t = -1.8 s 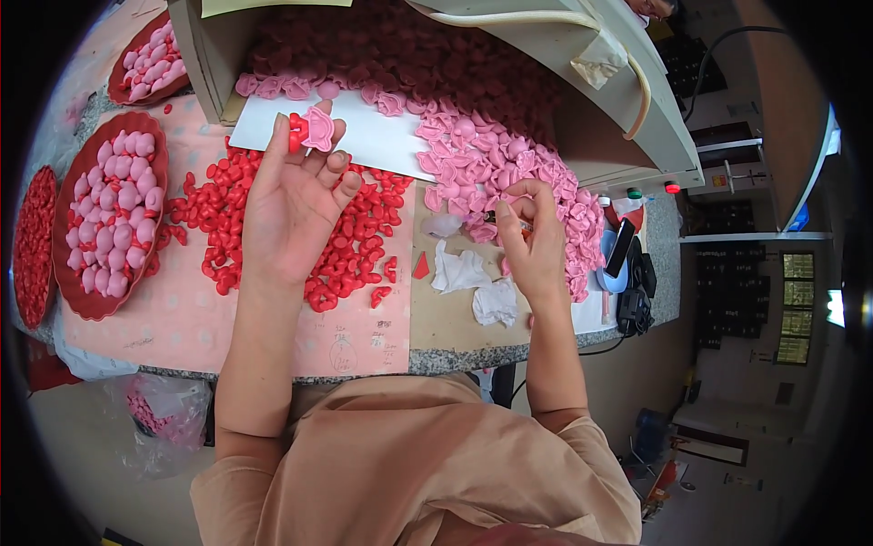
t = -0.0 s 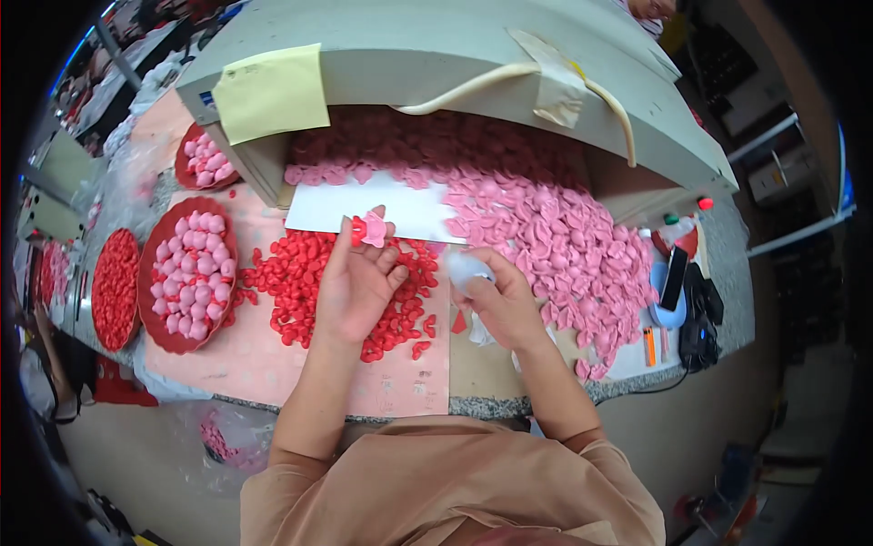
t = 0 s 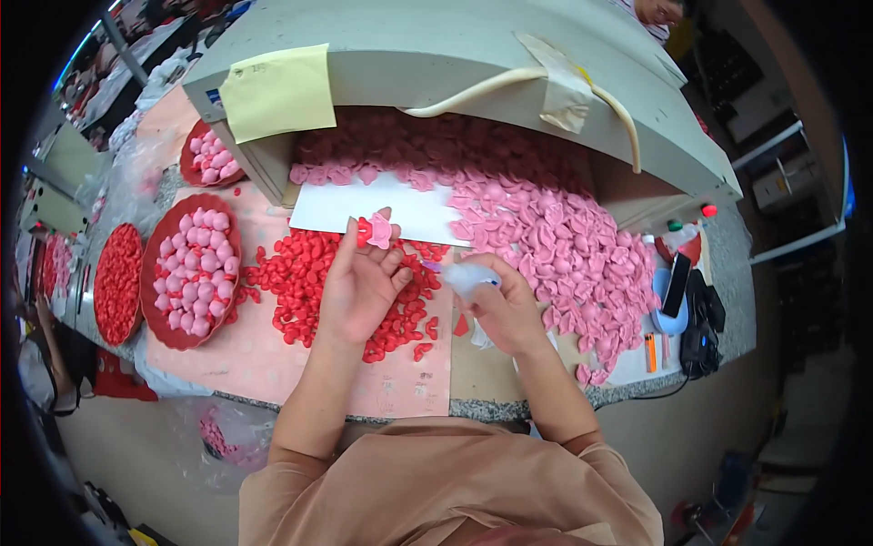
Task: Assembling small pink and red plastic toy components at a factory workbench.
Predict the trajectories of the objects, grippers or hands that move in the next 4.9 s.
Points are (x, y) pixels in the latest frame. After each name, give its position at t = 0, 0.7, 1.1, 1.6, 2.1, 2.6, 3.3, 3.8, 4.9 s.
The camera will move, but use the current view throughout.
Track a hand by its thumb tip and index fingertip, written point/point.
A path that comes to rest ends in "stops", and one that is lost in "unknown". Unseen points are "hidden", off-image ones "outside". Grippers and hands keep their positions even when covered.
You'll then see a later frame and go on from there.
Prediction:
pink toy shell with red base: (374, 232) (438, 274) stops
white glue bottle with purple nozzle: (468, 278) (532, 251) (516, 258) stops
left hand: (347, 224)/(387, 213) (414, 259)/(447, 257) (415, 256)/(445, 254) (416, 257)/(444, 257) (417, 257)/(444, 260) stops
right hand: (477, 278)/(462, 264) (550, 249)/(521, 252) (511, 260)/(515, 252) (502, 263)/(510, 256) stops

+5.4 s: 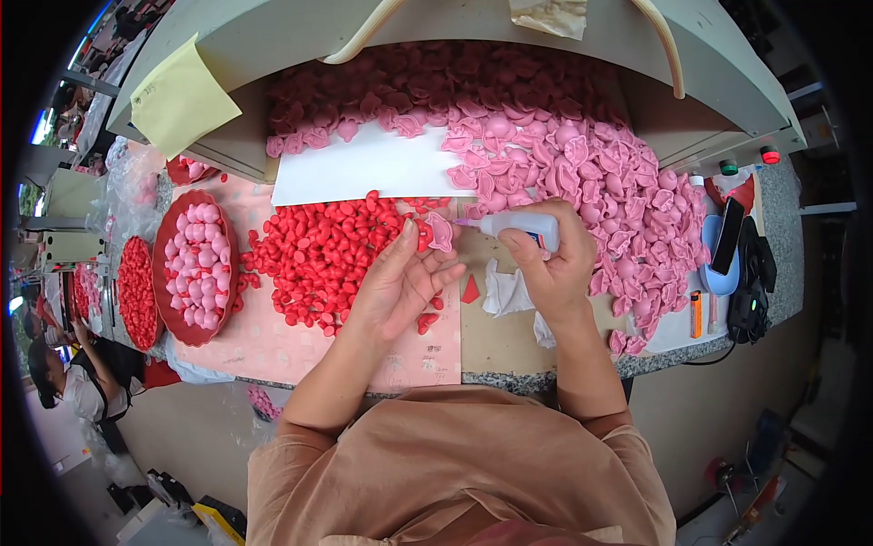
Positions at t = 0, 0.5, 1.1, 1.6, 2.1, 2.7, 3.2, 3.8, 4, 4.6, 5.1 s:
left hand: (403, 224)/(436, 219) (408, 228)/(435, 207) (419, 235)/(428, 197) stops
right hand: (502, 232)/(524, 216) (501, 234)/(524, 214) (501, 235)/(526, 213) (501, 235)/(527, 213) (502, 233)/(527, 211) (499, 238)/(523, 213) (493, 242)/(521, 218) (486, 246)/(515, 222) (487, 246)/(514, 222) (498, 246)/(518, 222) (494, 243)/(512, 225)

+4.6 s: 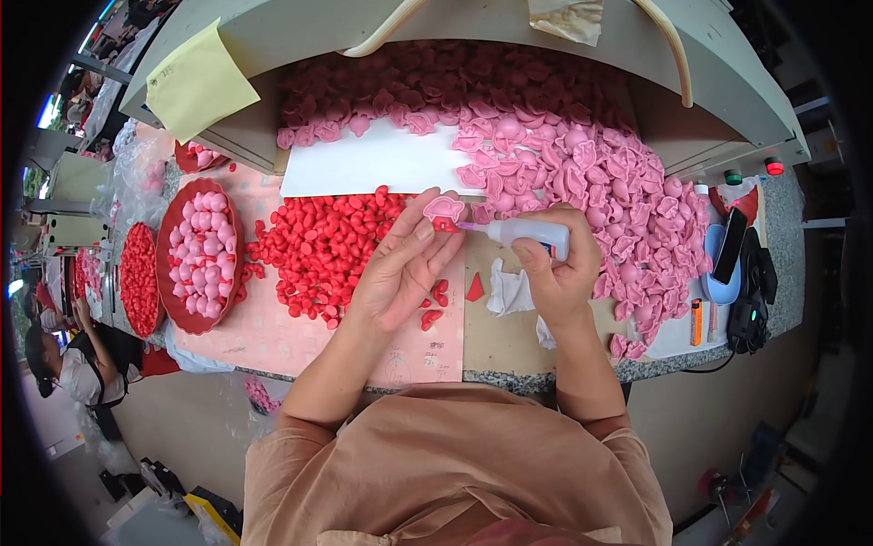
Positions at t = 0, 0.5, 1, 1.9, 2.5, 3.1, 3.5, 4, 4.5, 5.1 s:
pink toy shell with red base: (443, 213) (442, 213) (440, 212) (446, 223) (453, 232) (455, 233) (393, 192) (376, 193) (384, 192) (409, 200)
white glue bottle with purple nozzle: (528, 235) (518, 238) (533, 230) (530, 231) (525, 231) (527, 231) (529, 225) (575, 268) (612, 315) (523, 330)
rounded pink toy shell half: hidden hidden hidden hidden hidden hidden hidden hidden (602, 289) (482, 328)
left hand: (426, 231)/(432, 192) (425, 230)/(432, 193) (420, 229)/(430, 191) (426, 228)/(444, 199) (428, 229)/(453, 205) (429, 232)/(455, 207) (365, 197)/(395, 171) (342, 203)/(377, 173) (351, 202)/(387, 171) (376, 201)/(404, 185)
right hand: (504, 245)/(526, 222) (501, 242)/(519, 225) (518, 236)/(538, 216) (517, 236)/(534, 217) (511, 236)/(527, 218) (514, 234)/(530, 219) (518, 236)/(527, 216) (550, 268)/(571, 256) (605, 308)/(613, 293) (501, 330)/(508, 321)

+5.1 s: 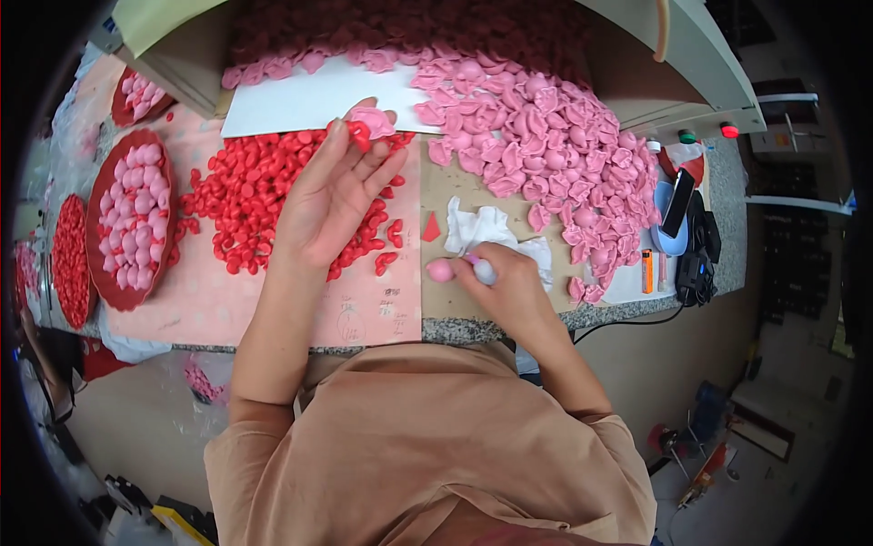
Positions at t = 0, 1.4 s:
pink toy shell with red base: (368, 127) (421, 181)
white glue bottle with purple nozzle: (483, 270) (490, 203)
rounded pink toy shell half: (439, 270) (436, 174)
left hand: (334, 126)/(364, 113) (401, 171)/(425, 153)
right hand: (461, 271)/(466, 262) (439, 201)/(441, 158)

